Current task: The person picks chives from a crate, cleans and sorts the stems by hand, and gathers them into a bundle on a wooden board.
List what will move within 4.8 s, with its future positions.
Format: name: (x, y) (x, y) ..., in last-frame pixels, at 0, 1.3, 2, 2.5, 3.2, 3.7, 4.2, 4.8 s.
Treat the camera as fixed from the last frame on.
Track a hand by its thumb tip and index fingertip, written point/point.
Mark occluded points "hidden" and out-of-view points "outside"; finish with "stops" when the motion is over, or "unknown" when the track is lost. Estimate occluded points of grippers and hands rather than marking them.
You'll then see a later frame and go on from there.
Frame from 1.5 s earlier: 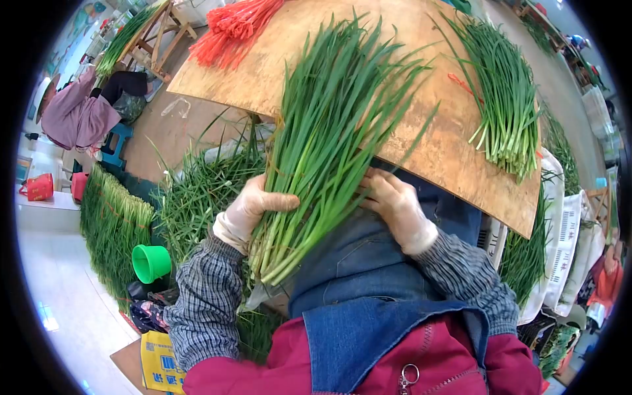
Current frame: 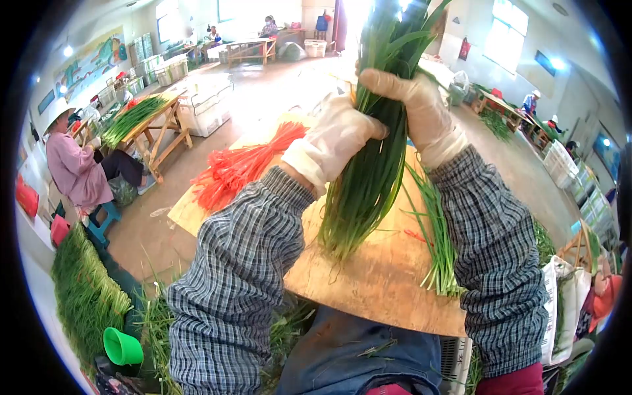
large bunch of green chives: (377, 133) (366, 167) (371, 176) (358, 193) (361, 173) (376, 185) (363, 189) (315, 227)
left hand: (380, 133)/(382, 128) (268, 256)/(272, 246) (221, 304)/(226, 298) (270, 304)/(277, 289) (335, 264)/(338, 253) (301, 304)/(301, 304) (231, 344)/(221, 327) (280, 270)/(291, 278)
right hand: (365, 77)/(362, 69) (373, 61)/(368, 69) (374, 65)/(373, 75) (360, 72)/(359, 77) (371, 77)/(367, 81) (391, 52)/(384, 51) (405, 16)/(406, 32) (334, 9)/(321, 43)

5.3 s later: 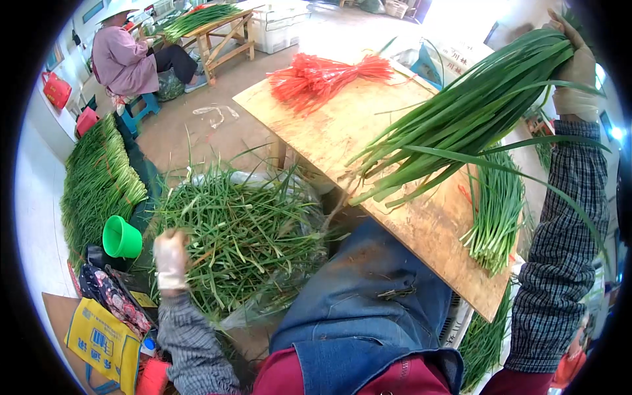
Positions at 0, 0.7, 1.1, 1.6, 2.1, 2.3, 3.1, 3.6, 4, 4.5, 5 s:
large bunch of green chives: (469, 111) (459, 120) (464, 124) (461, 133) (464, 137) (466, 134) (481, 140) (495, 165) (499, 175) (492, 193) (453, 202)
left hand: (190, 237)/(180, 230) (313, 178)/(321, 177) (202, 232)/(194, 213) (366, 164)/(370, 151) (307, 207)/(317, 203) (223, 237)/(224, 234) (201, 248)/(198, 242) (369, 160)/(366, 130) (355, 183)/(358, 181) (386, 182)/(390, 161) (275, 208)/(287, 199)
right hand: (559, 25)/(545, 7) (544, 22)/(534, 9) (545, 25)/(536, 13) (532, 23)/(524, 15) (543, 35)/(534, 24) (553, 38)/(542, 24) (574, 49)/(572, 46) unknown

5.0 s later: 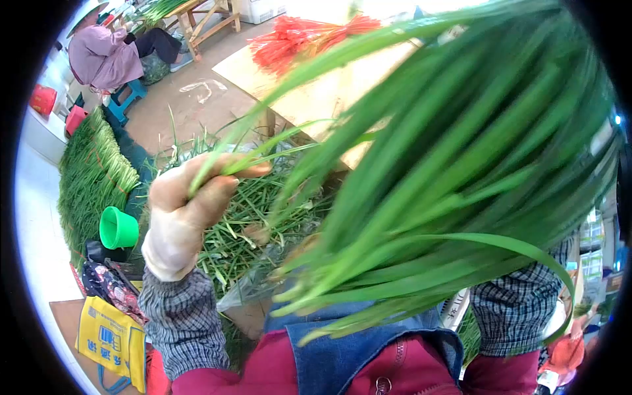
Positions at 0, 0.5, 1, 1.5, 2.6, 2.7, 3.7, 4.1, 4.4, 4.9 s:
large bunch of green chives: (459, 168) (385, 127) (382, 140) stops
handful of cleaned chives: hidden hidden hidden hidden (396, 160) (401, 158) (409, 160) (415, 165) (413, 171) (432, 186)
left hand: (238, 181)/(254, 169) (247, 163)/(255, 167) (181, 239)/(172, 224) (315, 163)/(314, 154) (375, 186)/(375, 178) (366, 174)/(367, 170) (354, 150)/(353, 150) (243, 147)/(244, 128) (395, 191)/(392, 190) (379, 222)/(372, 212)
right hand: (551, 17)/(546, 11) (447, 32)/(429, 24) (484, 37)/(482, 38) (365, 133)/(361, 143) (402, 176)/(384, 183) (409, 175)/(389, 179) (413, 192)/(405, 189) (410, 205)/(402, 199) (404, 213)/(397, 208) (428, 216)/(410, 207)

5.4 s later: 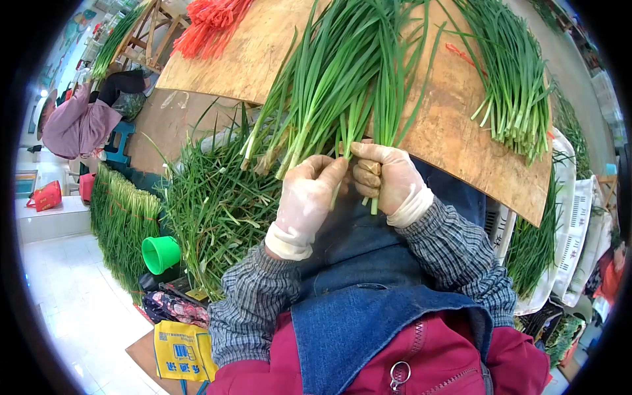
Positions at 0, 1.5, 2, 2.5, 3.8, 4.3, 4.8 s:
handful of cleaned chives: (390, 104) (372, 100) (389, 96) (381, 99) (383, 103) (409, 81) (369, 86)
left hand: (343, 167)/(344, 173) (301, 156)/(308, 154) (295, 179)/(296, 175) (337, 184)/(332, 180) (166, 227)/(161, 216) (294, 140)/(286, 137) (327, 159)/(332, 143)
right hand: (357, 143)/(363, 149) (343, 133)/(341, 139) (365, 129)/(354, 131) (357, 136)/(354, 140) (372, 138)/(354, 140) (400, 109)/(370, 114) (336, 125)/(334, 134)

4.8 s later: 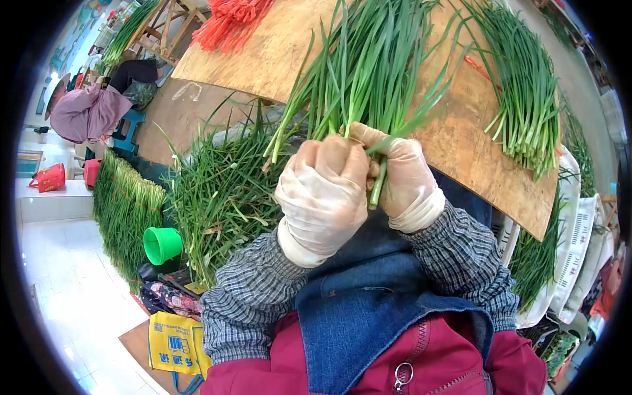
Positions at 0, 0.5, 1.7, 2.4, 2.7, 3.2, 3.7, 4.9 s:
handful of cleaned chives: (395, 94) (398, 99) (411, 93) (429, 89) (400, 91) (393, 95) (385, 96) (394, 98)
left hand: (350, 161)/(358, 146) (316, 153)/(321, 159) (278, 101)/(273, 101) (334, 157)/(320, 148) (323, 148)/(320, 148) (350, 154)/(351, 157) (348, 173)/(342, 171) (355, 180)/(350, 181)
right hand: (360, 128)/(358, 138) (376, 133)/(363, 136) (394, 124)/(375, 123) (425, 119)/(387, 113) (375, 125)/(362, 133) (360, 126)/(362, 133) (353, 127)/(357, 134) (365, 129)/(365, 137)

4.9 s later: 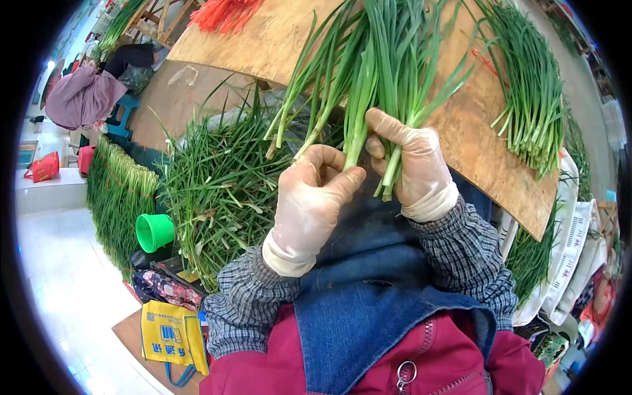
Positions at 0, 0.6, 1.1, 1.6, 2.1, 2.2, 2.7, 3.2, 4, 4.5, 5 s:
handful of cleaned chives: (405, 84) (409, 92) (414, 91) (408, 91) (407, 98) (406, 99) (415, 101) (427, 101) (453, 106) (459, 103) (449, 99)
left hand: (360, 168)/(354, 169) (323, 146)/(330, 151) (307, 161)/(302, 147) (353, 162)/(344, 155) (363, 141)/(365, 148) (361, 141)/(363, 149) (301, 171)/(312, 173) (297, 169)/(287, 140) (206, 16)/(204, 21) (256, 25)/(259, 24) (440, 138)/(431, 137)
right hand: (372, 115)/(372, 123) (379, 119)/(378, 128) (411, 112)/(392, 112) (381, 113)/(377, 122) (375, 122)/(370, 131) (375, 122)/(371, 132) (387, 137)/(380, 143) (414, 135)/(390, 142) (449, 144)/(427, 149) (454, 140)/(431, 143) (442, 137)/(432, 149)

